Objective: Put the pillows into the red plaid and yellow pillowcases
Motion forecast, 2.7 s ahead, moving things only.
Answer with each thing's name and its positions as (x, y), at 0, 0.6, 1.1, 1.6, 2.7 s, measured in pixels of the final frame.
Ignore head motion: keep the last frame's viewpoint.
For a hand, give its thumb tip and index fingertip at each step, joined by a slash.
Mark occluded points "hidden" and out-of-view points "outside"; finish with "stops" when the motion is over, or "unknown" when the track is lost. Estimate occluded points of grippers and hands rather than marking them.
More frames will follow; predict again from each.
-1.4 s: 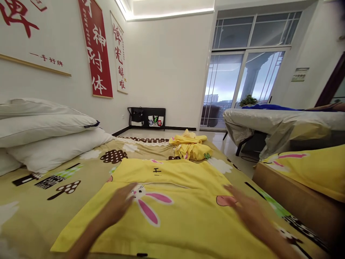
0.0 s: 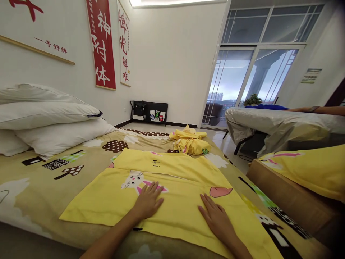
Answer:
left hand: (164, 199)/(163, 188) (162, 201)/(162, 188) (160, 187)/(161, 180) (85, 183)/(86, 175) unknown
right hand: (200, 207)/(201, 196) (200, 208)/(201, 196) (171, 191)/(173, 179) (215, 186)/(213, 179) (182, 150)/(181, 148)

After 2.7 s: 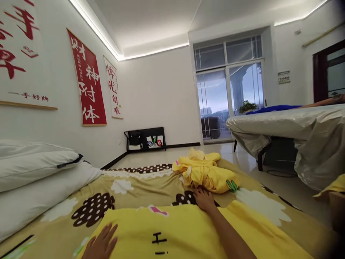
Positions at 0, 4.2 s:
white pillow with navy trim: (27, 151) (194, 226)
right hand: (196, 196)/(193, 190) outside/(262, 243)

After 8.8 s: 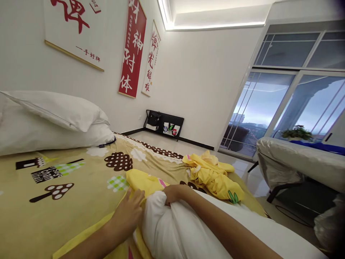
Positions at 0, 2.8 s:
yellow rabbit-print pillowcase: (135, 205) (110, 237)
left hand: (142, 216)/(140, 213) outside

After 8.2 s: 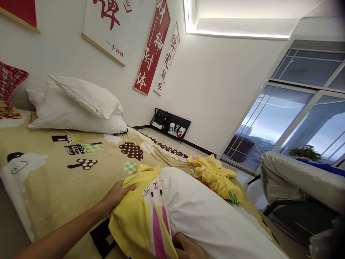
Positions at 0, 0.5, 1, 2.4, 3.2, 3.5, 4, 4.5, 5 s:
yellow rabbit-print pillowcase: (140, 212) (149, 212) (138, 220) (148, 181) (151, 186) (150, 183) (167, 159) (180, 164) (176, 168)
white pillow with navy trim: hidden (220, 221) (217, 219) (226, 216) (229, 215) (217, 212) (260, 208) (280, 228) (249, 200)
left hand: (140, 184)/(139, 186) (139, 176)/(135, 183) (134, 194)/(130, 199) (163, 176)/(166, 171) (186, 189)/(185, 190) (183, 191)/(181, 194) (215, 160)/(213, 159) (218, 178)/(217, 178) (227, 198)/(219, 198)

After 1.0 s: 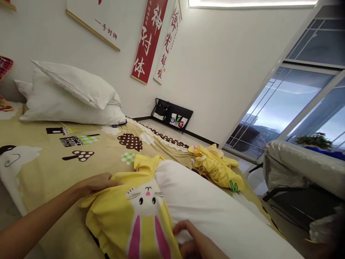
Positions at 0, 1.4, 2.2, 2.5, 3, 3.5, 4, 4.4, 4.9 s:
yellow rabbit-print pillowcase: (132, 212) (144, 172) (147, 177) (146, 174) (163, 150) (177, 155) (173, 159) (176, 160) (183, 164)
white pillow with navy trim: (216, 212) (226, 207) (229, 206) (217, 203) (268, 202) (291, 224) (251, 190) stops
left hand: (128, 186)/(125, 190) (160, 167)/(164, 162) (184, 181)/(183, 181) (181, 182)/(179, 185) (217, 150)/(214, 149) (219, 169)/(218, 169) (228, 192)/(219, 190) (147, 138)/(143, 119) (160, 103)/(154, 116)
right hand: outside/(170, 239) (182, 210)/(170, 180) (179, 198)/(177, 189) (214, 209)/(203, 184) (242, 178)/(222, 165) (226, 188)/(221, 176) (197, 146)/(193, 146) (200, 139)/(207, 149) (220, 144)/(228, 153)

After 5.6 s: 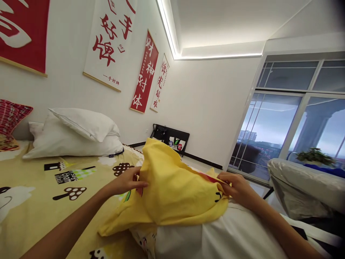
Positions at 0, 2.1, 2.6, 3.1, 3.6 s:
yellow rabbit-print pillowcase: (170, 193) (156, 191) stops
right hand: (214, 180)/(225, 191) (160, 183)/(160, 191) (163, 195)/(163, 199) (156, 172)/(159, 169) (156, 164)/(157, 167)

